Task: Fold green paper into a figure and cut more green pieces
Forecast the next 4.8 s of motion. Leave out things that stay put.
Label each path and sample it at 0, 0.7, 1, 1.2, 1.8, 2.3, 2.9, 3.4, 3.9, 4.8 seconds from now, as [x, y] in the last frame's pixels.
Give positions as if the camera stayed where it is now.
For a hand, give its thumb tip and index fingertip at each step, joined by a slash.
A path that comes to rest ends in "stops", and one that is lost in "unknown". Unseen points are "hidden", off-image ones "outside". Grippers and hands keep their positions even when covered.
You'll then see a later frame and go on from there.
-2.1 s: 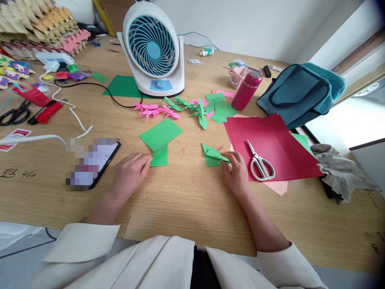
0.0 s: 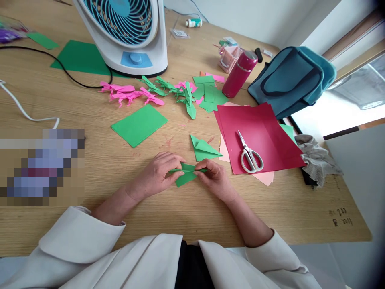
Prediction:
green folded origami paper: [186, 173] [183, 175] [185, 173] [188, 173] [187, 174] [188, 172] [187, 175] [188, 178] [186, 181] [183, 182]
right hand: [195, 173]/[196, 173] [197, 174]/[201, 175] [202, 168]/[200, 168] [200, 172]/[201, 176] [202, 174]/[197, 174] [200, 171]/[199, 169] [200, 176]/[199, 180] [206, 180]/[209, 186] [209, 183]/[204, 184] [200, 181]/[204, 186]

